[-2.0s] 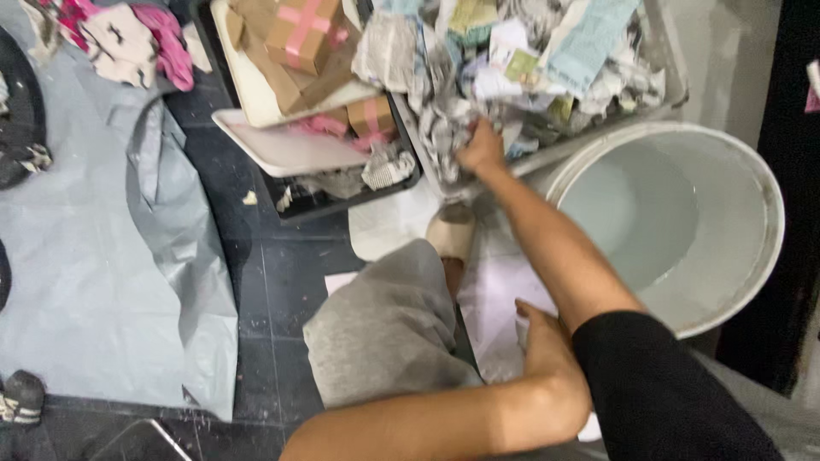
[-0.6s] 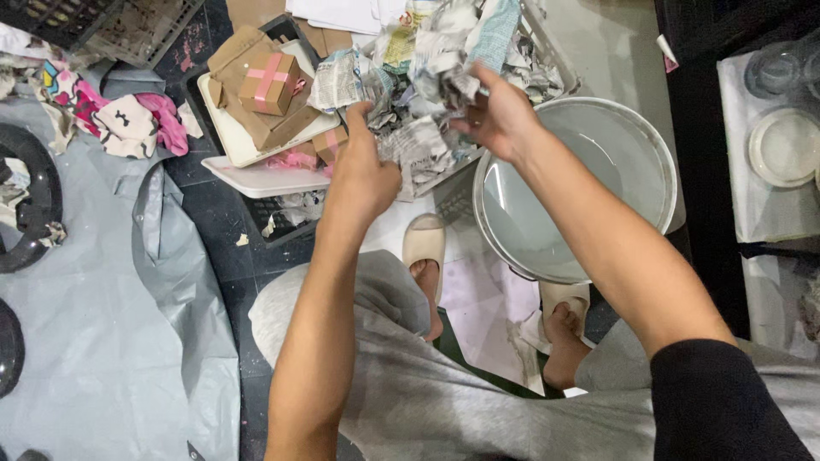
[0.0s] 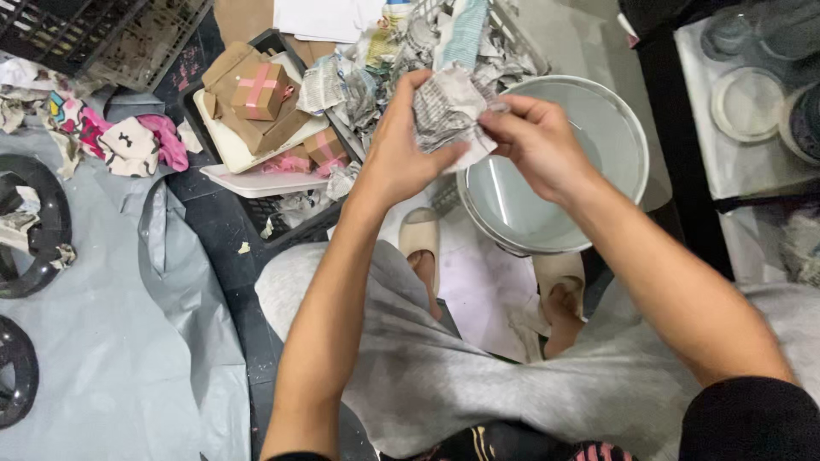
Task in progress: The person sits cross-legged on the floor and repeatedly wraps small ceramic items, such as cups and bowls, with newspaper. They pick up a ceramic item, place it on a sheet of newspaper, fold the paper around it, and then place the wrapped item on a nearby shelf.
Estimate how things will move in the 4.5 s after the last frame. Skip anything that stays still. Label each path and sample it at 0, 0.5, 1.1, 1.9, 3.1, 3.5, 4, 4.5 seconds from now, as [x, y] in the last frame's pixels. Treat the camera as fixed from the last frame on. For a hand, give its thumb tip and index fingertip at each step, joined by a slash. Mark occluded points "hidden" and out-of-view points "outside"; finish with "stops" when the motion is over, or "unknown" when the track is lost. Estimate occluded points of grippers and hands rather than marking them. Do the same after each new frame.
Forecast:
torn newspaper sheet with blue headline: [451, 115] [616, 161] [616, 236] [650, 265] [617, 261] [605, 246] [650, 275] [608, 298]
left hand: [465, 145]/[431, 70] [548, 203]/[568, 133] [572, 203]/[596, 189] [626, 294]/[610, 186] [598, 223]/[604, 186] [597, 218]/[606, 195] [607, 251]/[608, 205] [596, 278]/[536, 167]
right hand: [491, 110]/[479, 108] [681, 166]/[647, 157] [635, 289]/[640, 258] [680, 278]/[698, 251] [754, 284]/[765, 247] [707, 285]/[729, 228] [750, 321]/outside [786, 185]/[747, 196]

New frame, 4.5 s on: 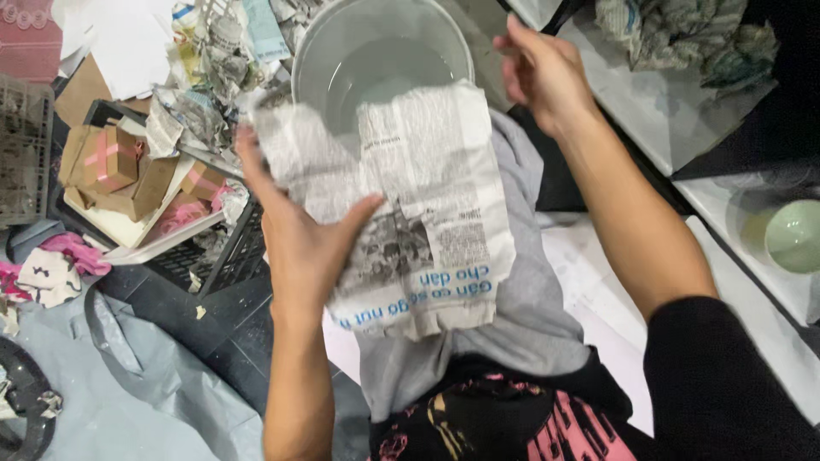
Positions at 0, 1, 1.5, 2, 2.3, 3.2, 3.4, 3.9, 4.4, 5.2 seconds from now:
torn newspaper sheet with blue headline: [397, 211] [410, 194] [377, 187] [387, 187] [378, 197] [393, 217] [402, 228] [419, 235] [412, 239] [460, 245]
small white ceramic saucer: hidden outside [442, 29] [391, 225] [377, 223] hidden hidden hidden hidden [433, 242]
left hand: [375, 202]/[248, 146] [445, 252]/[393, 157] [323, 248]/[306, 221] [339, 259]/[337, 243] [353, 266]/[352, 245] [358, 200]/[274, 140] [355, 201]/[355, 153] [401, 208]/[387, 186] [388, 206]/[372, 172] [391, 213]/[398, 176]
right hand: [516, 33]/[505, 59] outside/[488, 5] [479, 58]/[482, 93] [425, 224]/[459, 250] [442, 168]/[467, 158] [435, 214]/[406, 219] [431, 222]/[410, 228] [418, 217]/[416, 161] [410, 224]/[394, 178] [474, 185]/[446, 166]

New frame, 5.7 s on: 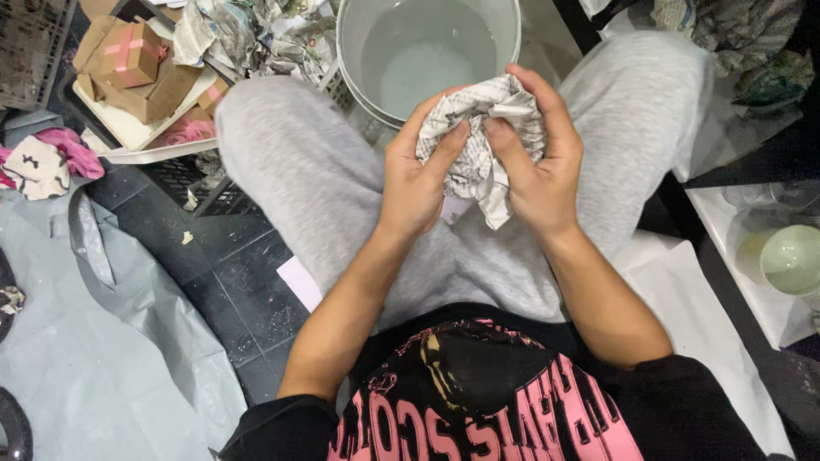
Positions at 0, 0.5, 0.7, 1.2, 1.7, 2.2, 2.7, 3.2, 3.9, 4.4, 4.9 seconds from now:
torn newspaper sheet with blue headline: [479, 143] [472, 157] [470, 158] [465, 162] [462, 179] [478, 177] [503, 176] [610, 232] outside outside outside
left hand: [464, 129]/[463, 95] [463, 135]/[474, 113] [459, 135]/[471, 118] [464, 133]/[469, 116] [460, 138]/[476, 129] [482, 148]/[487, 136] [507, 154]/[511, 142] [607, 148]/[636, 162] [735, 285]/[711, 286] [707, 301]/[702, 294] [694, 310]/[691, 286]
right hand: [491, 126]/[511, 78] [493, 136]/[487, 106] [494, 136]/[484, 106] [484, 134]/[479, 112] [483, 238]/[473, 178] [486, 233]/[496, 203] [506, 232]/[516, 201] [607, 277]/[616, 251] outside [805, 284]/outside [816, 289]/outside

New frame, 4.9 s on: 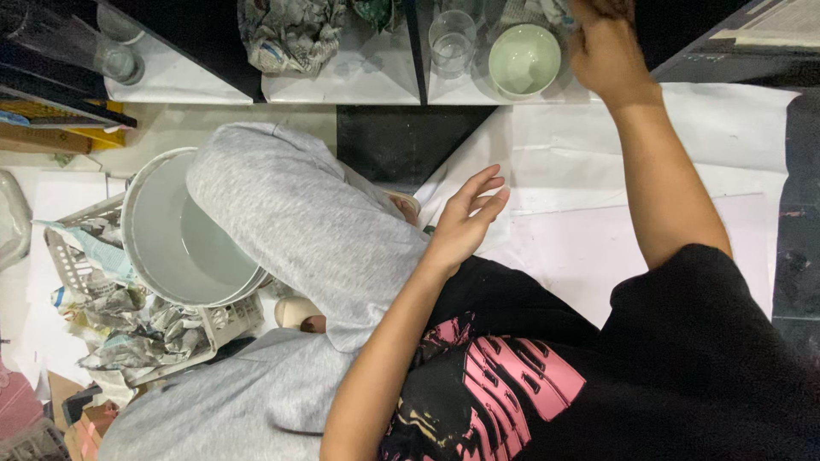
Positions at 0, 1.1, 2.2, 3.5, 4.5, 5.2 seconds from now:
large newspaper sheet with blue labels: hidden hidden hidden hidden [117, 404] [135, 408]
left hand: [505, 196]/[497, 169] [526, 108]/[475, 77] [276, 263]/[280, 222] [77, 421]/[77, 429] [109, 407]/[110, 432] outside
right hand: [577, 36]/[562, 0] [559, 27]/outside [267, 207]/[255, 198] [229, 359]/[219, 350] unknown

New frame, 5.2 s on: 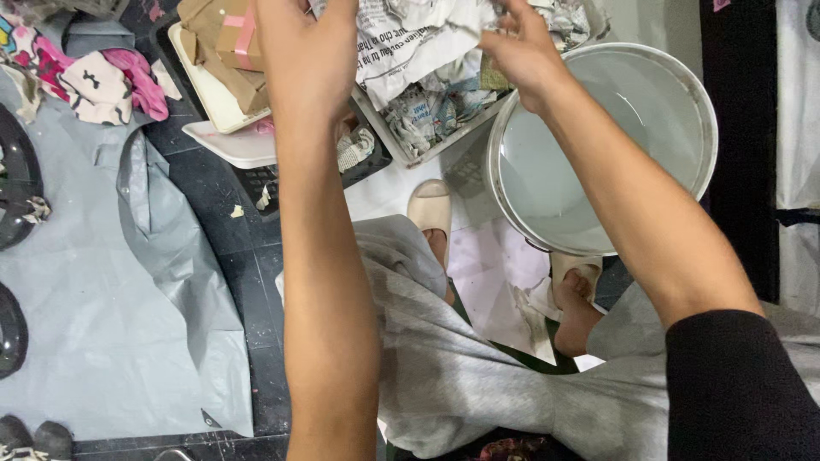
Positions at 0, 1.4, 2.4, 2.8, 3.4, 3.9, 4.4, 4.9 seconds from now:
large newspaper sheet with blue labels: [413, 41] [671, 219] [654, 339] [670, 407] [637, 402] [637, 374] [651, 380] [638, 424]
left hand: outside [578, 247]/[606, 180] [511, 303]/[519, 287] [512, 362]/[510, 355] [538, 368]/[542, 365] [550, 288]/[525, 275] [545, 248]/[521, 232] [562, 292]/[550, 269]
right hand: [485, 24]/outside outside [778, 431]/[771, 413] outside [686, 422]/[797, 421] [701, 442]/outside [738, 457]/outside [622, 395]/[685, 358]

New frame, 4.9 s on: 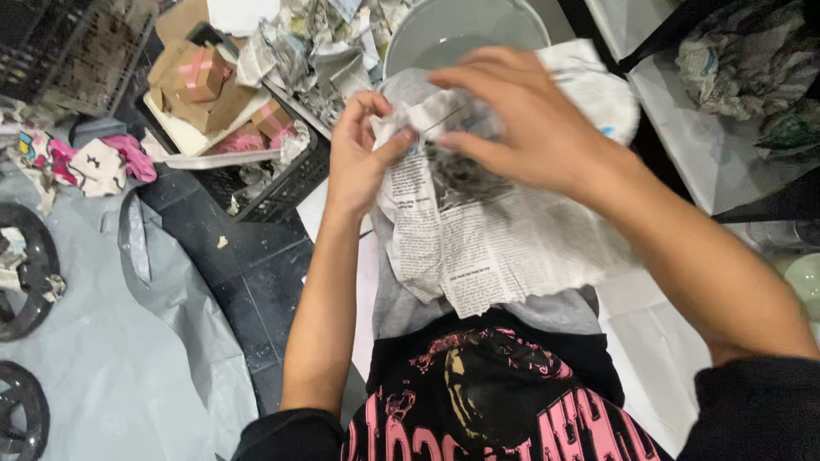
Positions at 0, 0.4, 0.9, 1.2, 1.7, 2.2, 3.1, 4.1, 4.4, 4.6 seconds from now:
large newspaper sheet with blue labels: [500, 192] [495, 186] [499, 181] [521, 174] [533, 171] [540, 161] [511, 154] [499, 156] [520, 157] [515, 156]
clear drinking glass: hidden hidden hidden outside outside outside [799, 239] [511, 168] [516, 172] [521, 183]
left hand: [411, 133]/[385, 107] [413, 129]/[387, 98] [418, 147]/[379, 92] [491, 165]/[488, 106] [503, 168]/[494, 97] [502, 187]/[475, 110] [443, 204]/[388, 147] [394, 196]/[404, 171] [446, 198]/[440, 158] [464, 199]/[449, 142]
right hand: [449, 145]/[444, 79] [420, 125]/[421, 95] [472, 124]/[487, 56] [530, 166]/[572, 101] [598, 208]/[639, 165] [775, 236]/[810, 228] [724, 249]/[775, 256] [468, 214]/[500, 144] [475, 216]/[502, 145] [478, 226]/[498, 153]

